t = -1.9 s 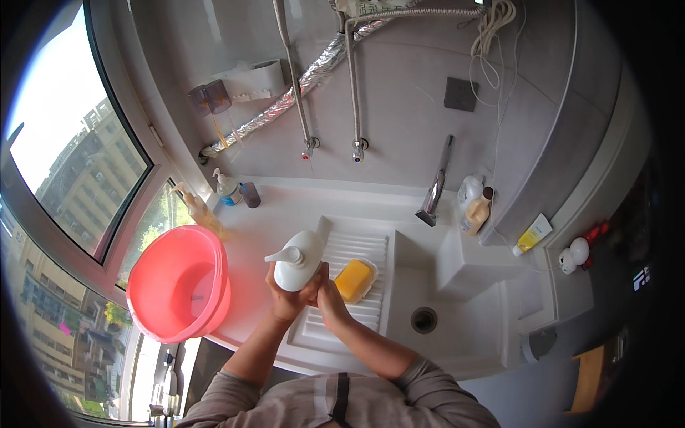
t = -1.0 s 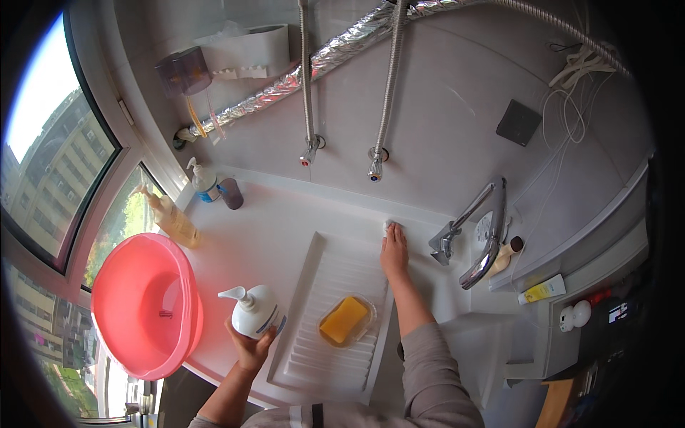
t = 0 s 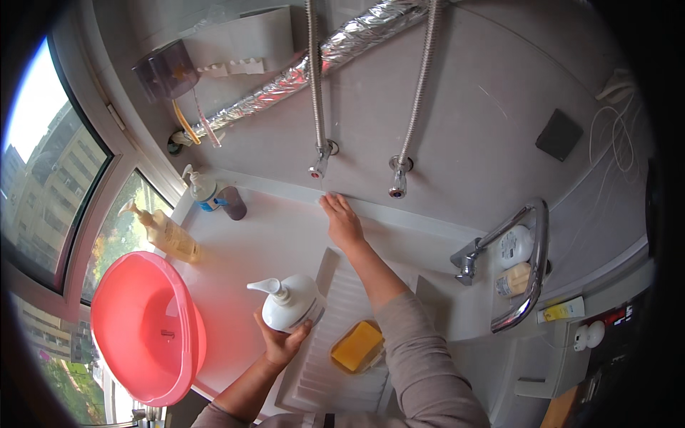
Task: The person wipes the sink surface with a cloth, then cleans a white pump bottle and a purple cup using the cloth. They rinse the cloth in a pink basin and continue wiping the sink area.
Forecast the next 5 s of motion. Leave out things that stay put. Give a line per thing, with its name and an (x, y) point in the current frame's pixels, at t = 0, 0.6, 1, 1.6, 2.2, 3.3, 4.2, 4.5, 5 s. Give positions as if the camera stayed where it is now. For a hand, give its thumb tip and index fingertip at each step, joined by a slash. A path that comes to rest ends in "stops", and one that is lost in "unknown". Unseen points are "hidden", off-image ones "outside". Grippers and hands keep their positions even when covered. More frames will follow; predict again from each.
white pump bottle with blue label: (291, 303) (436, 228) (448, 215) (442, 212) (442, 212) (400, 241) (263, 342) (268, 343) (268, 346)
small white cloth: (323, 199) (426, 252) (423, 253) (399, 250) (373, 246) (409, 234) (266, 354) (281, 360) (285, 346)
left hand: (309, 322)/(274, 300) (429, 249)/(423, 216) (436, 233)/(431, 204) (408, 225)/(405, 210) (311, 227)/(307, 221) (402, 259)/(400, 228) (278, 349)/(255, 333) stops
right hand: (337, 215)/(327, 200) (428, 270)/(427, 256) (425, 273)/(426, 256) (389, 254)/(385, 246) (384, 245)/(382, 241) (403, 245)/(413, 231) (267, 358)/(258, 355) (270, 359)/(270, 354) (271, 347)/(271, 341)

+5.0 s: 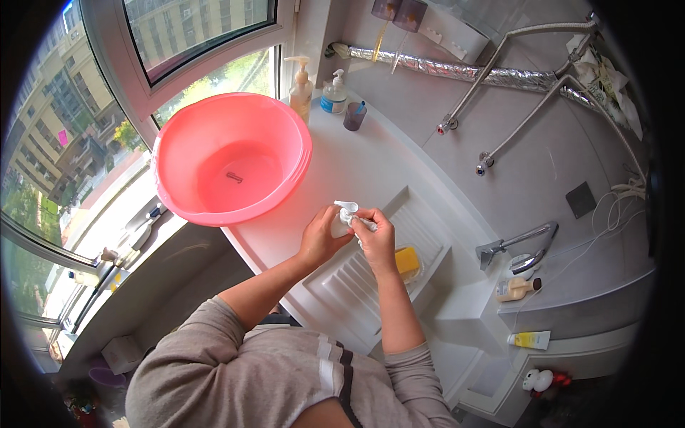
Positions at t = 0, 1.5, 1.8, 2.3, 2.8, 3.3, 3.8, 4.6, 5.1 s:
white pump bottle with blue label: (342, 221) (335, 228) (351, 233) (348, 226) (355, 232) (349, 240) stops
small white cloth: (365, 224) (354, 231) (370, 229) (370, 239) (374, 223) (362, 225) (362, 217) (371, 223) (358, 231)
left hand: (350, 233)/(343, 209) (348, 253)/(330, 207) (355, 254)/(347, 205) (338, 246)/(336, 207) (354, 257)/(360, 216) (361, 230)/(362, 221) (361, 227)/(364, 221) (358, 234)/(363, 223) (355, 239)/(361, 222)
right hand: (355, 218)/(354, 216) (349, 229)/(351, 231) (361, 224)/(362, 226) (366, 227)/(369, 227) (364, 216)/(366, 219) (358, 217)/(359, 218) (359, 208)/(362, 210) (376, 212)/(373, 212) (358, 237)/(358, 227)

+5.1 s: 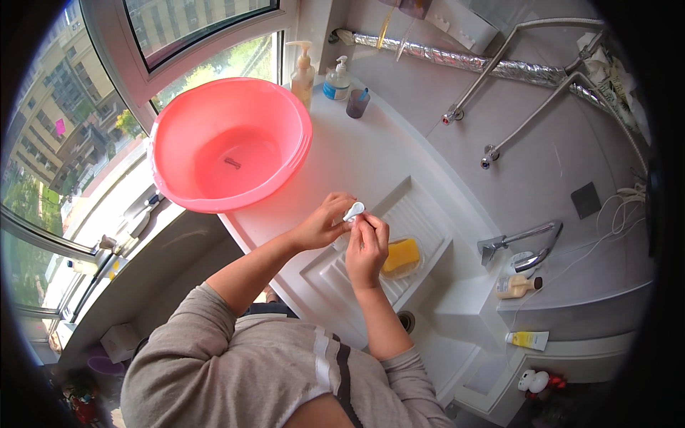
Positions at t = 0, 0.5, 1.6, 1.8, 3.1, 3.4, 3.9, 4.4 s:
white pump bottle with blue label: (347, 228) (347, 223) (343, 221) (342, 212) (341, 215) (337, 239) (338, 259) (328, 208)
left hand: (354, 228)/(361, 211) (359, 230)/(358, 211) (345, 234)/(348, 200) (339, 225)/(341, 195) (348, 229)/(342, 195) (342, 233)/(337, 206) (345, 253)/(344, 226) (339, 225)/(326, 191)
right hand: (357, 226)/(357, 216) (363, 220)/(363, 215) (357, 227)/(356, 229) (337, 231)/(338, 235) (349, 218)/(352, 224) (367, 215)/(375, 219) (367, 217)/(373, 217) (346, 207)/(349, 205)

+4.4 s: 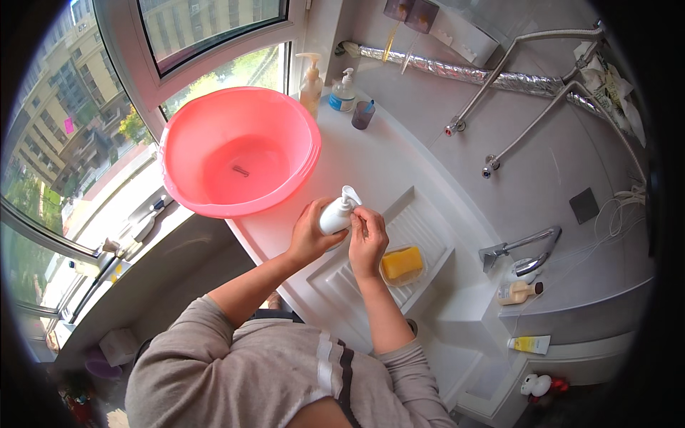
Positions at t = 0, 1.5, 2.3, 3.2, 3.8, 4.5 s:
white pump bottle with blue label: (336, 216) (346, 235) (356, 235) (352, 235) (345, 232) (341, 226)
left hand: (346, 233)/(334, 200) (358, 234)/(357, 218) (359, 232)/(355, 221) (358, 236)/(351, 221) (358, 238)/(355, 211) (348, 227)/(342, 206)
right hand: (354, 216)/(356, 213) (354, 245)/(353, 241) (375, 242)/(376, 240) (364, 242)/(367, 247) (363, 224)/(362, 221) (356, 232)/(352, 216)

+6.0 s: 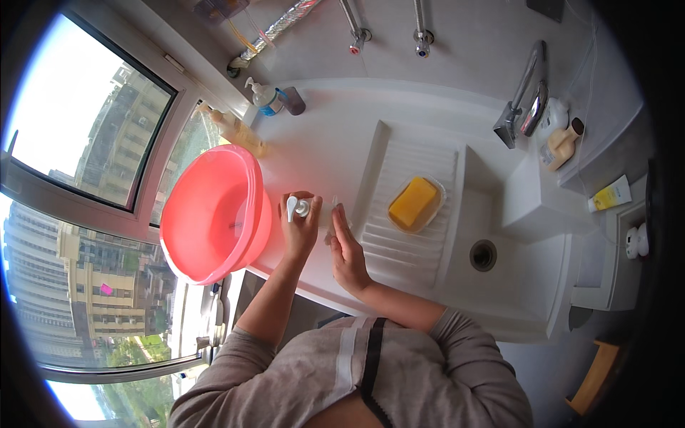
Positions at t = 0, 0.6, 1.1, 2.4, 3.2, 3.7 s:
white pump bottle with blue label: (314, 215) (319, 212) (313, 213) (352, 200) (363, 206) (357, 197)
small white cloth: (333, 219) (336, 197) hidden (386, 182) (387, 174) (388, 218)
left hand: (318, 199)/(311, 198) (308, 203)/(308, 200) (309, 203)/(309, 194) (309, 200)/(322, 193) (324, 193)/(335, 193) (317, 190)/(327, 186)
right hand: (334, 240)/(338, 207) (339, 219)/(341, 191) (329, 222)/(338, 199) (393, 189)/(385, 166) (396, 165)/(370, 162) (389, 238)/(387, 200)

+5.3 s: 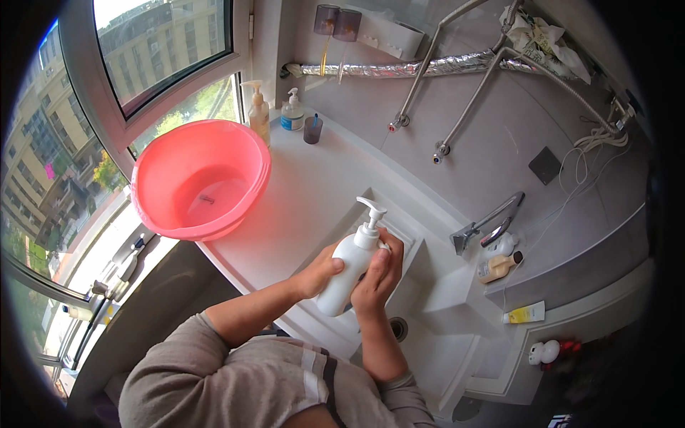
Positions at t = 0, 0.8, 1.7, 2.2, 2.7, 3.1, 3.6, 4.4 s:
white pump bottle with blue label: (347, 270) (357, 269) (365, 261) (360, 220) (361, 216) (373, 223) (371, 220) (357, 201)
small white cloth: (383, 247) (405, 258) (406, 267) (345, 255) (346, 241) (415, 229) (346, 255) (365, 213)
left hand: (342, 262)/(368, 241) (341, 281)/(364, 246) (357, 257)/(379, 247) (333, 195)/(373, 209) (338, 193)/(374, 206) (345, 205)/(368, 198) (335, 194)/(379, 209) (326, 181)/(369, 187)
right hand: (381, 250)/(376, 230) (387, 259)/(392, 231) (400, 247)/(403, 233) (333, 280)/(342, 243) (334, 268)/(349, 232) (395, 246)/(409, 206) (328, 274)/(347, 227) (348, 249)/(351, 220)

